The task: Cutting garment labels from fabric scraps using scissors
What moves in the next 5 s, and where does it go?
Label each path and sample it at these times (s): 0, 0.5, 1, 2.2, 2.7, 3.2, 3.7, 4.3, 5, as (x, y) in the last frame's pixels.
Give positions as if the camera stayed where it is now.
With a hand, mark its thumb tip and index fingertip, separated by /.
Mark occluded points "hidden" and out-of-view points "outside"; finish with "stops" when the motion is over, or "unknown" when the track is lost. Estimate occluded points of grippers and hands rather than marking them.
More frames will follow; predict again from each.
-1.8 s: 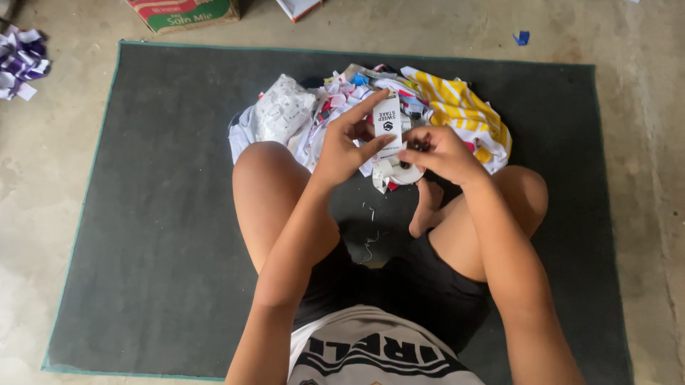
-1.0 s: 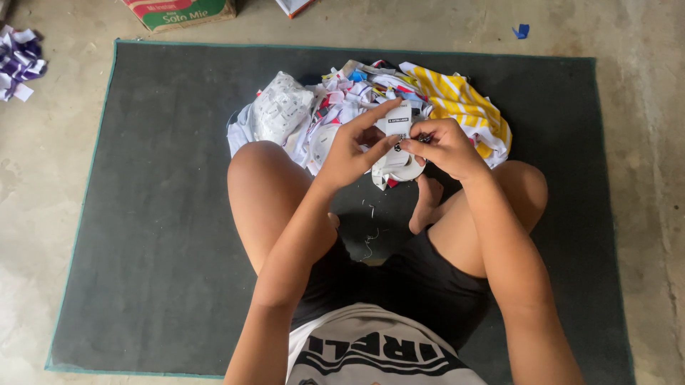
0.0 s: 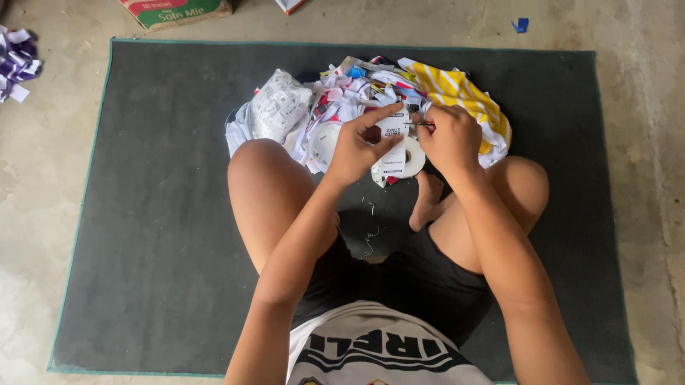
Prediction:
black thread snips with red handle: (422, 124) (414, 126) (413, 126) (415, 125) (413, 126) (414, 125) (414, 126) (414, 125) (434, 107)
white printed label strip: (394, 139) (397, 139) (396, 139) (397, 139) (397, 139) (397, 138) (398, 139) (399, 137) (400, 116)
right hand: (425, 123)/(433, 131) (417, 126)/(422, 128) (418, 126)/(422, 128) (417, 124)/(421, 127) (417, 125)/(421, 128) (416, 123)/(422, 128) (419, 125)/(421, 126) (419, 128)/(420, 127) (408, 120)/(410, 122)

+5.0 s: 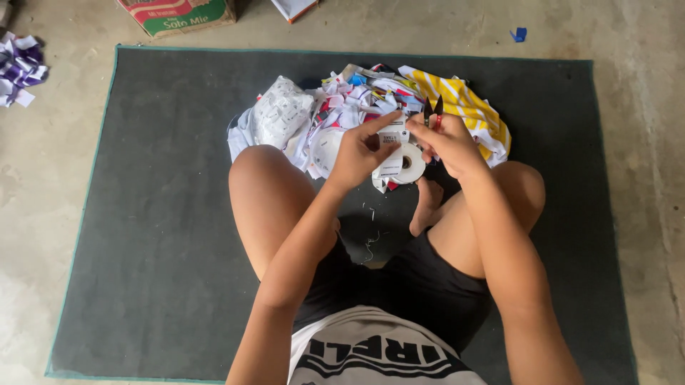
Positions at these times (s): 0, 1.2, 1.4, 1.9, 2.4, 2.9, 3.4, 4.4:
black thread snips with red handle: (433, 113) (457, 108) (456, 108) (438, 120) (420, 145) (415, 153) (416, 158) (498, 104)
white printed label strip: (400, 122) (410, 124) (408, 125) (403, 130) (391, 127) (389, 129) (393, 132) (444, 126)
single white garment label: (390, 153) (336, 143) hidden hidden hidden hidden hidden hidden
left hand: (397, 148)/(399, 117) (334, 145)/(337, 133) (341, 147)/(339, 131) (386, 137)/(383, 109) (389, 141)/(381, 104) (391, 142)/(363, 91) (395, 134)/(381, 91) (409, 137)/(398, 110)
right hand: (408, 126)/(410, 128) (424, 114)/(428, 116) (422, 114)/(425, 116) (412, 131)/(415, 126) (399, 160)/(401, 156) (399, 168)/(399, 163) (401, 174)/(399, 170) (458, 103)/(460, 109)

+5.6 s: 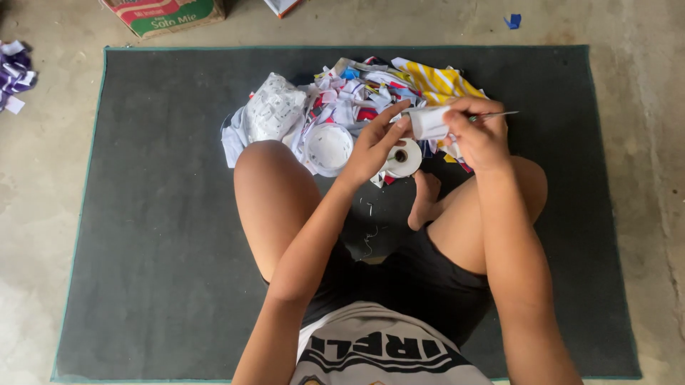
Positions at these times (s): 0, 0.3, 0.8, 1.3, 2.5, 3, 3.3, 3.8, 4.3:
black thread snips with red handle: (490, 115) (454, 126) (427, 140) (437, 136) (524, 76) (500, 80) (509, 81) (516, 91) (526, 114)
white printed label strip: (428, 123) (414, 131) (406, 150) (413, 144) (450, 89) (439, 102) (451, 93) (459, 92) (458, 111)
left hand: (405, 120)/(409, 102) (396, 108)/(399, 110) (401, 120)/(394, 97) (420, 123)/(417, 93) (399, 115)/(396, 94) (403, 119)/(400, 100) (403, 118)/(400, 100) (403, 118)/(400, 99) (440, 85)/(427, 72)
right hand: (444, 115)/(449, 117) (428, 125)/(431, 129) (406, 152)/(407, 150) (415, 147)/(418, 148) (488, 65)/(486, 74) (468, 75)/(467, 83) (484, 67)/(482, 74) (494, 71)/(491, 79) (478, 106)/(479, 111)

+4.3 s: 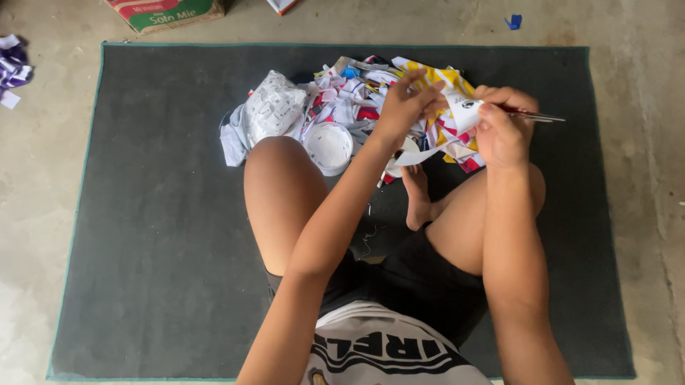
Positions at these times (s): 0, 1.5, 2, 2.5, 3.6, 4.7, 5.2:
black thread snips with red handle: (529, 115) (557, 93) (551, 101) (477, 92) (431, 123) (438, 112) (428, 119)
white printed label strip: (460, 111) (532, 97) (513, 70) (438, 126) (399, 117) (391, 127) (397, 137)
right hand: (481, 106)/(481, 112) (528, 69)/(511, 78) (545, 99)/(493, 132) (431, 93)/(438, 94) (407, 127)/(412, 126) (419, 114)/(441, 124) (430, 122)/(439, 127)

